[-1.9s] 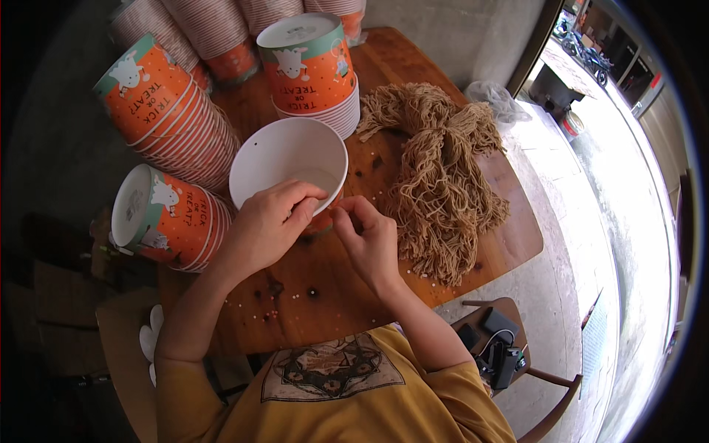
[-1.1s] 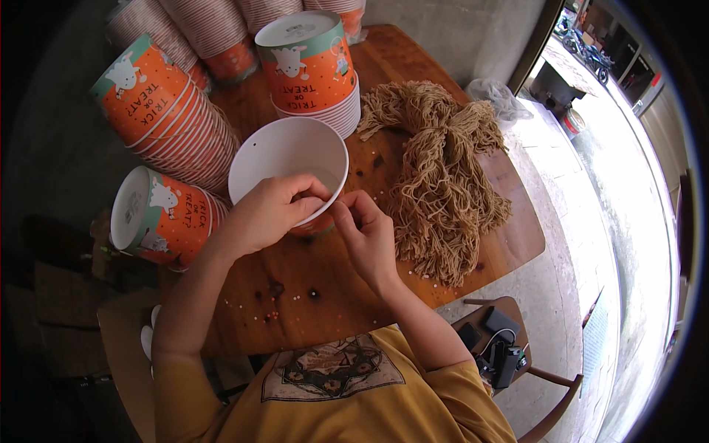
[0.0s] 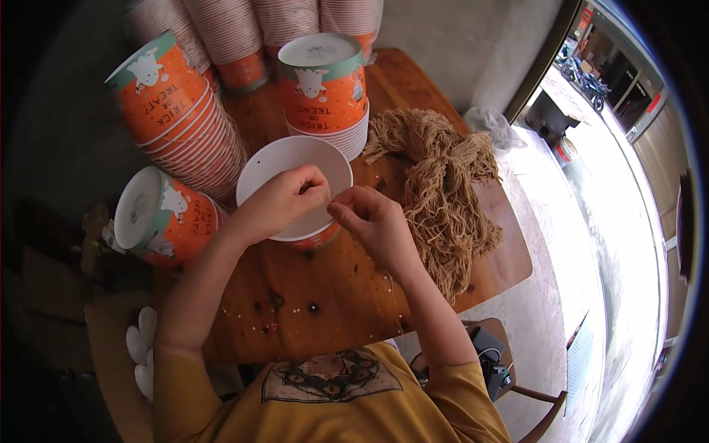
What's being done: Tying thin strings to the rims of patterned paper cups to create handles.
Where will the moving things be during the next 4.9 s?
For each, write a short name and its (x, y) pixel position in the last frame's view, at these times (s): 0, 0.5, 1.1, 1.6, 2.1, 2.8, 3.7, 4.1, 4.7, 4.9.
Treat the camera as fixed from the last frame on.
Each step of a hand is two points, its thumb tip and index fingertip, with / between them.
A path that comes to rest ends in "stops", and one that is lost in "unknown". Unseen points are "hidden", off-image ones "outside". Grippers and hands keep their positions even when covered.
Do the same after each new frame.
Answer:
thin tan string: (329, 202) (397, 213) (393, 257) (371, 266) (344, 262) (334, 252) (337, 206) (337, 208) (346, 199) (335, 186)
left hand: (322, 192)/(320, 198) (330, 217)/(334, 183) (396, 254)/(398, 268) (351, 273)/(348, 278) (339, 264)/(334, 265) (328, 256)/(325, 249) (315, 204)/(324, 198) (327, 205)/(332, 201) (326, 202)/(323, 199) (320, 184)/(317, 183)
right hand: (335, 212)/(338, 208) (380, 209)/(383, 204) (374, 208)/(386, 207) (377, 223)/(391, 222) (351, 265)/(359, 262) (337, 251)/(338, 255) (342, 203)/(337, 211) (341, 204)/(340, 209) (363, 194)/(356, 194) (348, 189)/(347, 187)

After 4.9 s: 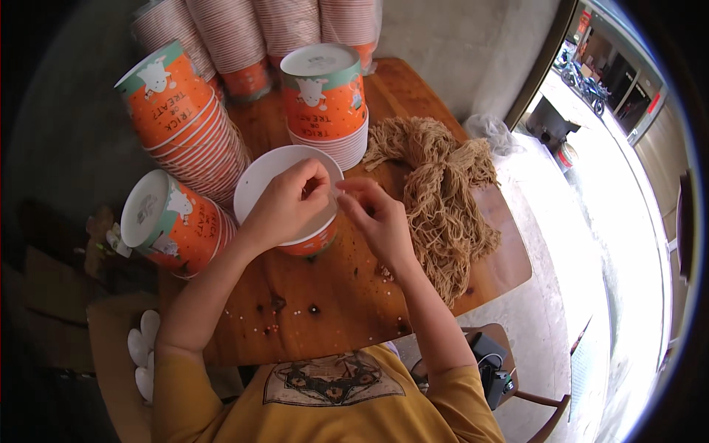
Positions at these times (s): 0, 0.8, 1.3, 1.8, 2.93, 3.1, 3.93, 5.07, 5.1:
orange patterned paper cup with white interior: (288, 195) (303, 207) stops
thin tan string: (336, 192) (354, 217) (367, 229) (364, 227) (357, 236) stops
left hand: (321, 190)/(318, 189) (344, 221)/(351, 223) (356, 231)/(356, 240) (354, 223)/(359, 230) (343, 233)/(344, 227) (342, 231)/(345, 225) (354, 237)/(358, 218) (353, 241)/(354, 230) (354, 241)/(356, 230)
right hand: (348, 195)/(347, 193) (365, 217)/(366, 215) (379, 195)/(368, 197) (350, 251)/(357, 244) (361, 237)/(369, 235) (361, 241)/(368, 239) (369, 231)/(369, 234) (367, 240)/(371, 235) (367, 240)/(371, 236)

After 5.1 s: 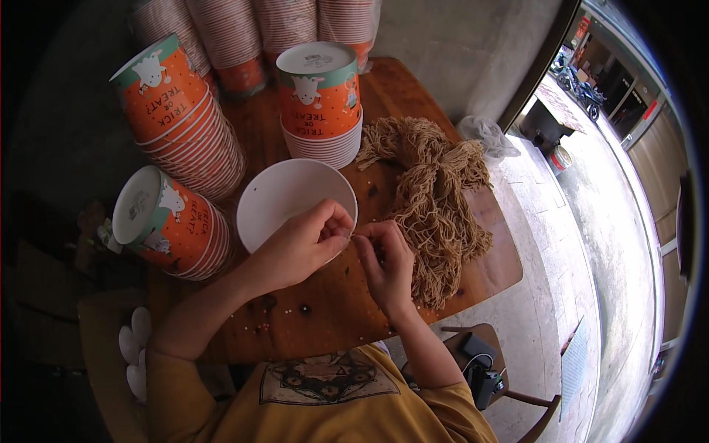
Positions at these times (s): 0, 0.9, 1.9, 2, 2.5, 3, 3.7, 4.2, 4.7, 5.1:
orange patterned paper cup with white interior: (296, 206) (296, 206) (296, 206) (296, 206) (296, 206) (313, 207) (335, 227) (335, 224) stops
thin tan string: (351, 236) (349, 239) (349, 244) (349, 242) (341, 241) (326, 248) (313, 223) (324, 220) stops
left hand: (345, 240)/(347, 229) (337, 232)/(336, 230) (336, 241)/(333, 235) (336, 239)/(333, 233) (330, 231)/(329, 224) (299, 264)/(306, 256) (299, 238)/(296, 233) (292, 257)/(291, 246) (298, 273)/(306, 270) (295, 269)/(301, 268)
right hand: (358, 239)/(362, 235) (360, 248)/(366, 244) (359, 253)/(367, 247) (357, 253)/(366, 245) (350, 262)/(355, 254) (359, 229)/(367, 221) (325, 209)/(333, 207) (351, 199)/(354, 200) stops

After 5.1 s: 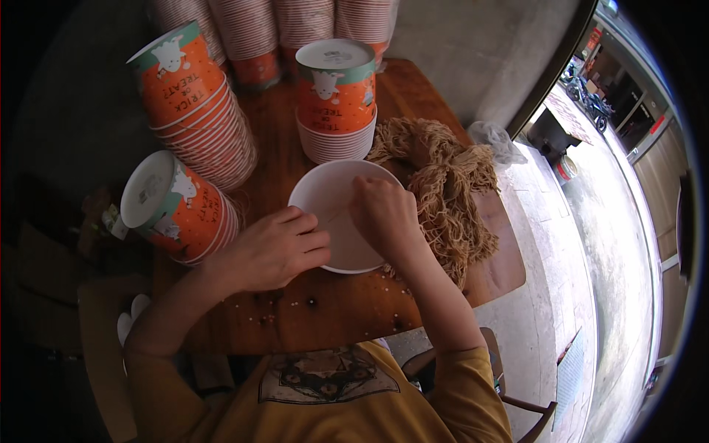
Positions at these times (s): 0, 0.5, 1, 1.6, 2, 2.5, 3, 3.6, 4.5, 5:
orange patterned paper cup with white interior: (343, 216) (322, 189) (322, 188) (322, 188) (319, 185) (307, 192) (310, 195) (315, 195) (313, 202) (308, 195)
thin tan string: (337, 213) (358, 171) (374, 174) (379, 183) (370, 179) (350, 191) (338, 198) (339, 205) (356, 220) (338, 203)
left hand: (306, 261)/(311, 260) (277, 180)/(284, 174) (372, 257)/(373, 261) (361, 251)/(360, 237) (333, 223)/(339, 210) (310, 222)/(322, 197) (317, 241)/(334, 211) (320, 248)/(338, 214) (338, 231)/(334, 231) (319, 200)/(316, 203)
right hand: (361, 197)/(364, 197) (441, 164)/(427, 163) (432, 169)/(420, 166) (366, 257)/(364, 240) (378, 232)/(376, 234) (347, 228)/(351, 228) (351, 228)/(350, 237) (348, 232)/(347, 237) (347, 235)/(349, 241) (359, 220)/(359, 209)

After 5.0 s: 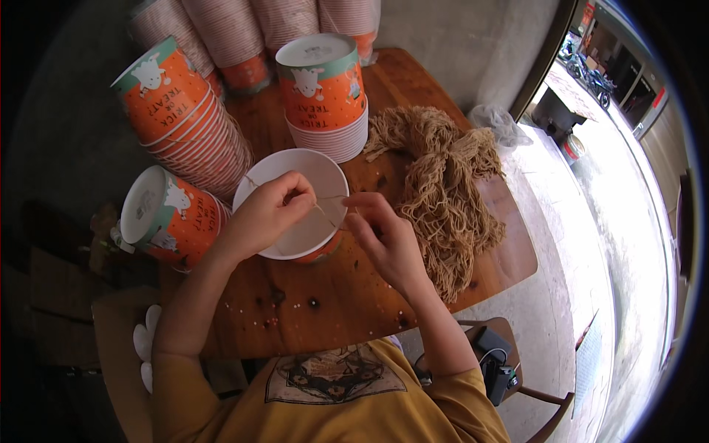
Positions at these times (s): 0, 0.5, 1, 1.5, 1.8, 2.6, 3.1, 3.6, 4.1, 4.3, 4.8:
thin tan string: (329, 202) (337, 199) (346, 211) (356, 199) (344, 204) (366, 205) (369, 218) (367, 220) (358, 216) (365, 220) (375, 209)
left hand: (309, 200)/(307, 203) (330, 211)/(338, 205) (345, 204)/(346, 211) (343, 213)/(346, 210) (343, 208)/(343, 209) (357, 213)/(359, 222) (361, 219)/(367, 212) (356, 224)/(355, 214) (366, 223)/(370, 220) (367, 228)/(371, 226) (371, 223)/(370, 229)
right hand: (352, 218)/(351, 206) (335, 218)/(336, 219) (360, 214)/(352, 204) (378, 194)/(362, 189) (369, 210)/(345, 201) (364, 238)/(371, 225) (354, 245)/(359, 238) (387, 224)/(388, 216) (375, 224)/(370, 215) (371, 219)/(368, 207) (380, 243)/(383, 228)

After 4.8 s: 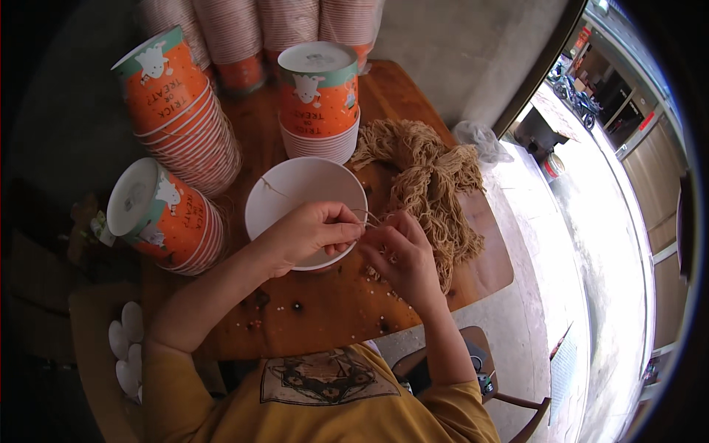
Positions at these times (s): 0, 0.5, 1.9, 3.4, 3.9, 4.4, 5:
thin tan string: (364, 217) (368, 238) (367, 240) (378, 230) (375, 233) (375, 253) (373, 240)
left hand: (361, 230)/(359, 235) (359, 233)/(364, 228) (353, 249)/(351, 239) (366, 251)/(367, 220) (364, 253)/(367, 216) (366, 257)/(375, 224) (363, 255)/(368, 223)
right hand: (367, 249)/(370, 235) (355, 256)/(361, 245) (368, 257)/(374, 249) (383, 259)/(381, 243) (384, 256)/(381, 243) (386, 258)/(379, 263) (378, 258)/(383, 249)

